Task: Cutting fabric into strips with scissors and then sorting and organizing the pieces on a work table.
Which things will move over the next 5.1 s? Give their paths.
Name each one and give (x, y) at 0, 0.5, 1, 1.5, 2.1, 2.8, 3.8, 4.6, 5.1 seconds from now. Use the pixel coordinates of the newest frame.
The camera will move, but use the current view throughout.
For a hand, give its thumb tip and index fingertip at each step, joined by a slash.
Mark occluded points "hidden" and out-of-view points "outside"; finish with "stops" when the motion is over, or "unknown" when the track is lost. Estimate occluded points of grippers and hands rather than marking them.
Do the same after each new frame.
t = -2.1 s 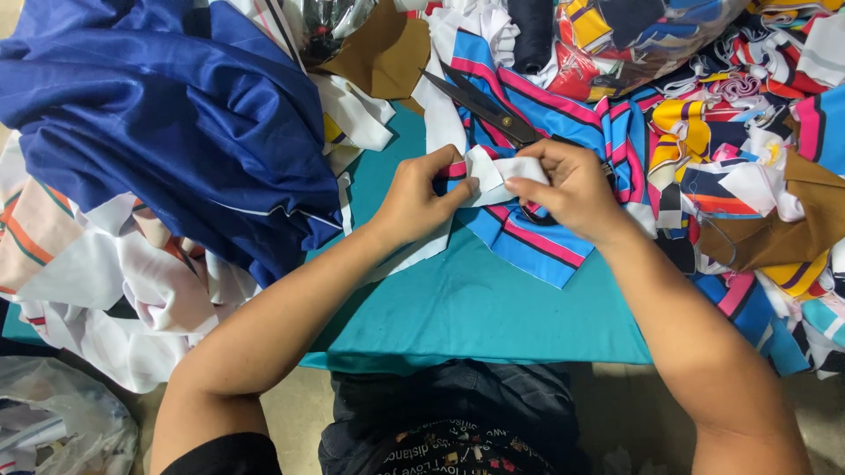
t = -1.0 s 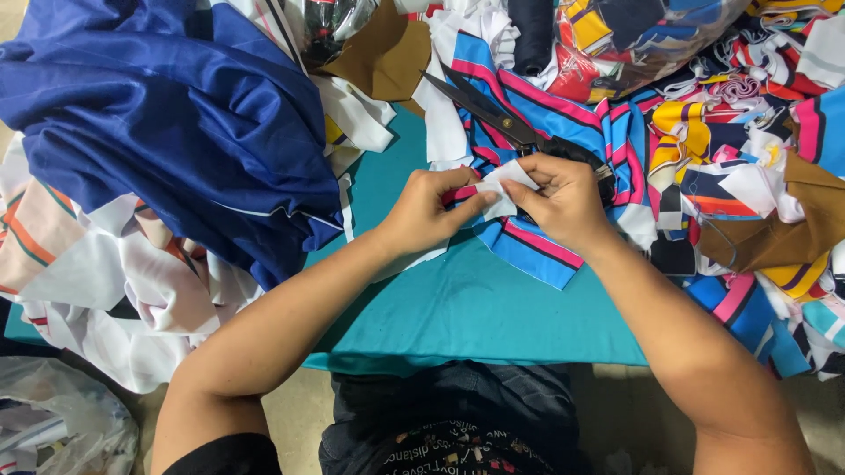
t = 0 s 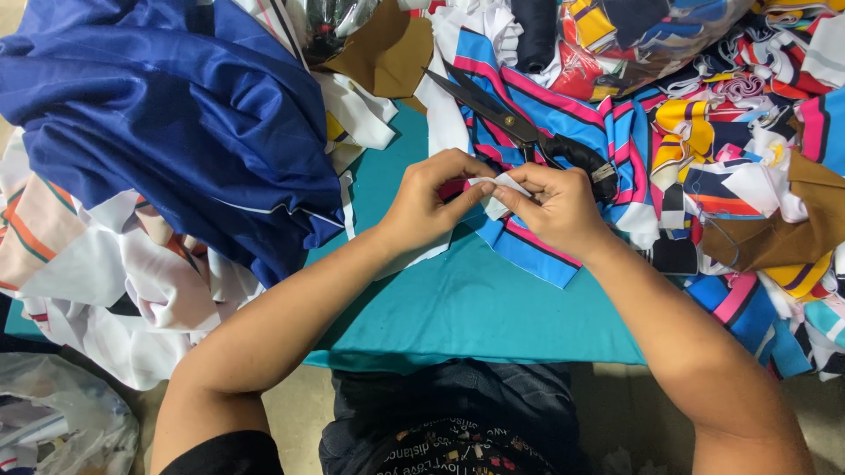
blue and pink striped fabric strip: (483, 194) (486, 188) (488, 195) (487, 191) (483, 202) (485, 202) (480, 209) (496, 186) (534, 173)
left hand: (492, 184)/(496, 174) (476, 167)/(481, 164) (491, 187)/(497, 183) (483, 181)/(482, 177) (492, 179)/(495, 174) (489, 177)/(490, 179) (490, 185)/(493, 182) (489, 191)/(487, 188) (479, 223)/(484, 225)
right hand: (497, 188)/(495, 190) (514, 164)/(505, 172) (502, 174)/(497, 173) (495, 192)/(495, 176) (495, 186)/(488, 187) (491, 189)/(489, 202) (487, 201)/(489, 183) (535, 158)/(533, 171) (663, 84)/(648, 112)

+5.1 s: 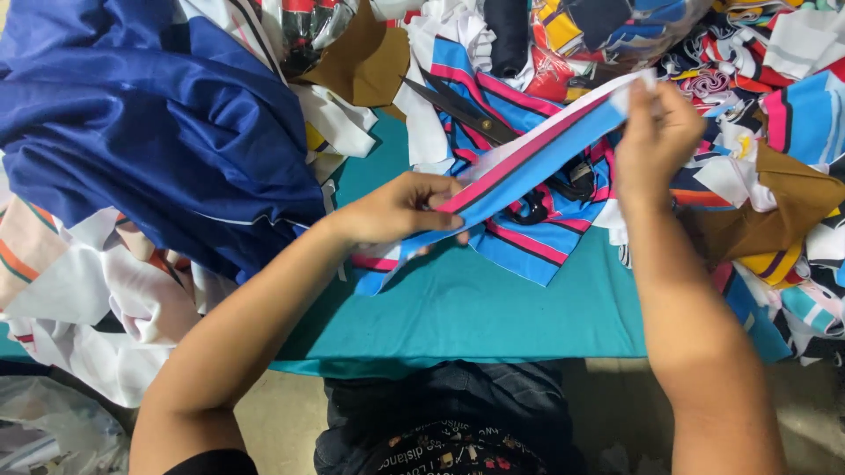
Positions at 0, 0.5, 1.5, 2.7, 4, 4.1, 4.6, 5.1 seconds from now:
blue and pink striped fabric strip: (515, 172) (547, 129) (544, 132) (523, 150) (522, 165) stops
left hand: (462, 224)/(468, 225) (386, 168)/(387, 175) (386, 172)/(366, 174) (380, 183)/(372, 176) (374, 227)/(379, 224) (374, 226)/(379, 224) (396, 190)/(379, 183) (390, 213)/(388, 201)
right hand: (637, 80)/(624, 108) (721, 69)/(714, 107) (709, 74)/(702, 75) (665, 99)/(674, 88) (679, 88)/(680, 83) (678, 88)/(679, 82) (675, 84)/(674, 83) (651, 72)/(650, 75)

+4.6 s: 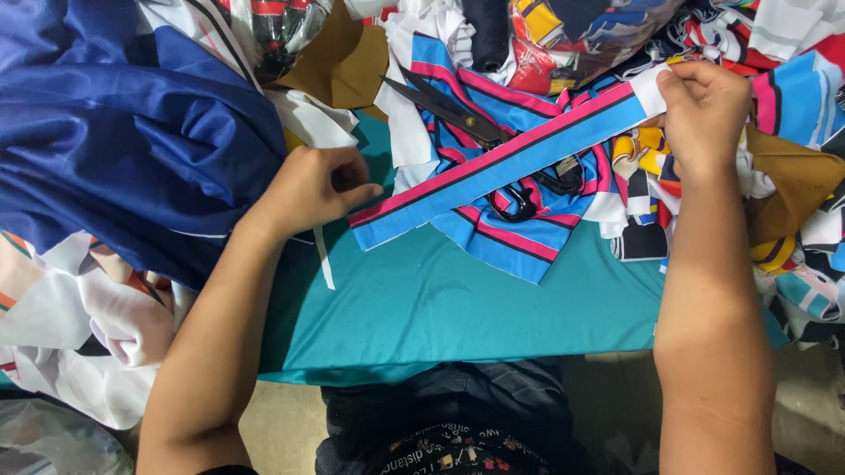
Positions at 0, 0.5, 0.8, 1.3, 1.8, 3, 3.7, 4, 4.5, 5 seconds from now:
blue and pink striped fabric strip: (508, 162) (504, 166) (447, 192) (386, 217) (376, 232) (430, 201) (432, 181) (433, 165) (435, 156) (443, 150)
left hand: (380, 194)/(363, 187) (376, 218)/(374, 206) (376, 189)/(370, 193) (374, 189)/(366, 192) (372, 184)/(362, 192) (364, 232)/(364, 219) (372, 189)/(373, 180) (367, 177)/(371, 167) (367, 171)/(375, 159) (373, 177)/(375, 165)
right hand: (660, 71)/(659, 69) (635, 60)/(633, 63) (496, 130)/(489, 123) (402, 190)/(395, 192) (360, 211)/(369, 213) (486, 162)/(485, 158) (483, 154)/(480, 146) (497, 141)/(492, 135) (504, 140)/(495, 131) (521, 127)/(511, 118)

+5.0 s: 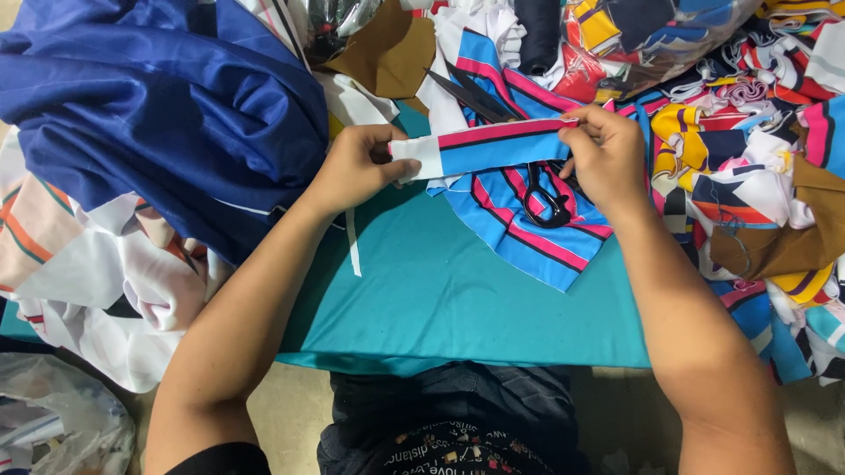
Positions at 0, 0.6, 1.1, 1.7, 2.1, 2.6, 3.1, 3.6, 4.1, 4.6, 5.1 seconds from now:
blue and pink striped fabric strip: (486, 148) (488, 151) (512, 178) (510, 181) (504, 181) (457, 207) (451, 218) (456, 200) (447, 222) (458, 212) (463, 210)
left hand: (414, 167)/(417, 156) (412, 165)/(417, 142) (453, 215)/(458, 184) (449, 215)/(466, 213) (453, 214)/(475, 214) (448, 204)/(455, 191) (449, 187)/(463, 193) (440, 221)/(460, 197) (432, 229)/(452, 202) (441, 200)/(438, 168) (444, 193)/(446, 180)
right hand: (567, 132)/(557, 122) (560, 140)/(551, 127) (583, 132)/(572, 126) (578, 140)/(571, 131) (566, 134)/(562, 124) (474, 200)/(471, 190) (456, 205)/(451, 197) (497, 204)/(461, 144) (463, 228)/(461, 209) (467, 224)/(458, 206) (473, 219)/(462, 202)

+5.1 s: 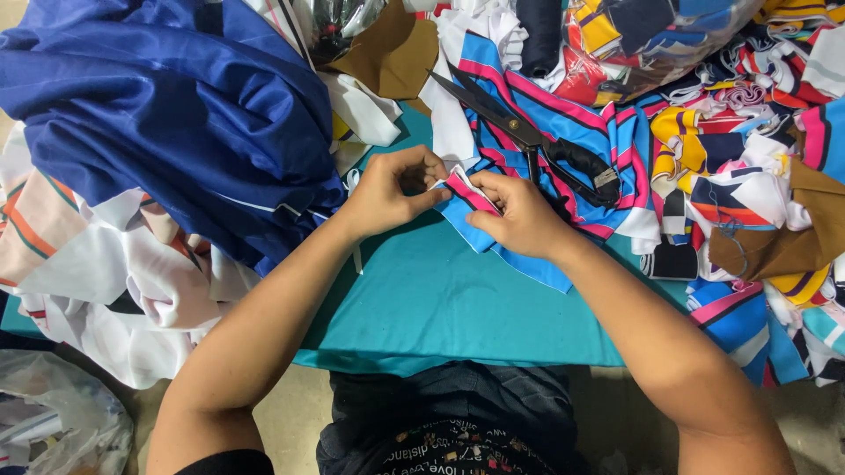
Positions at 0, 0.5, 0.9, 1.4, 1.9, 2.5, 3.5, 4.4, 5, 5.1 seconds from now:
blue and pink striped fabric strip: (466, 208) (463, 209) (462, 210) (463, 209) (462, 209) (450, 204) (455, 201) (464, 186) (459, 174) (459, 172)
left hand: (447, 192)/(450, 178) (450, 198)/(454, 182) (454, 199)/(453, 186) (450, 197)/(445, 192) (453, 192)/(452, 177) (444, 207)/(460, 192) (444, 200)/(451, 194) (439, 181)/(445, 170) (434, 168)/(442, 158) (430, 157)/(437, 154)
right hand: (475, 218)/(465, 201) (464, 202)/(458, 198) (463, 199)/(455, 198) (461, 200)/(452, 199) (456, 208)/(454, 205) (463, 211)/(464, 205) (467, 208)/(477, 208) (483, 193)/(480, 197) (491, 183)/(473, 168) (485, 184)/(470, 169)

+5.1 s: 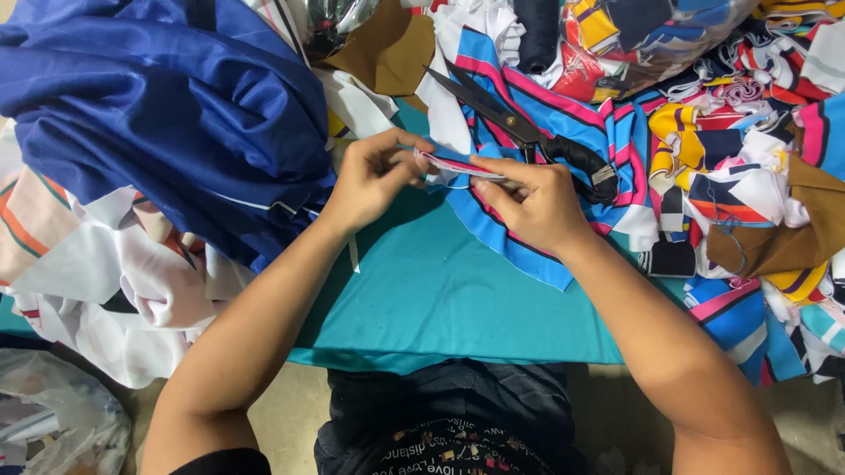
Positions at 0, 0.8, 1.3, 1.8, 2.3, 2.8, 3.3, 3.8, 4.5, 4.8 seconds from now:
blue and pink striped fabric strip: (458, 169) (470, 199) (461, 212) (460, 208) (457, 199) (458, 214) (461, 229) (461, 227) (451, 219) (456, 215)
left hand: (429, 154)/(436, 151) (451, 194)/(472, 167) (450, 208)/(462, 189) (447, 205)/(457, 188) (441, 199)/(448, 179) (452, 210)/(455, 195) (453, 200)/(456, 191) (453, 191)/(457, 171) (446, 189)/(454, 184) (448, 193)/(456, 184)
right hand: (484, 182)/(468, 166) (458, 223)/(462, 210) (463, 219)/(468, 214) (462, 217)/(466, 207) (464, 213)/(468, 207) (450, 216)/(458, 212) (452, 203)/(470, 228) (460, 193)/(476, 223) (452, 204)/(450, 206) (461, 195)/(455, 185)

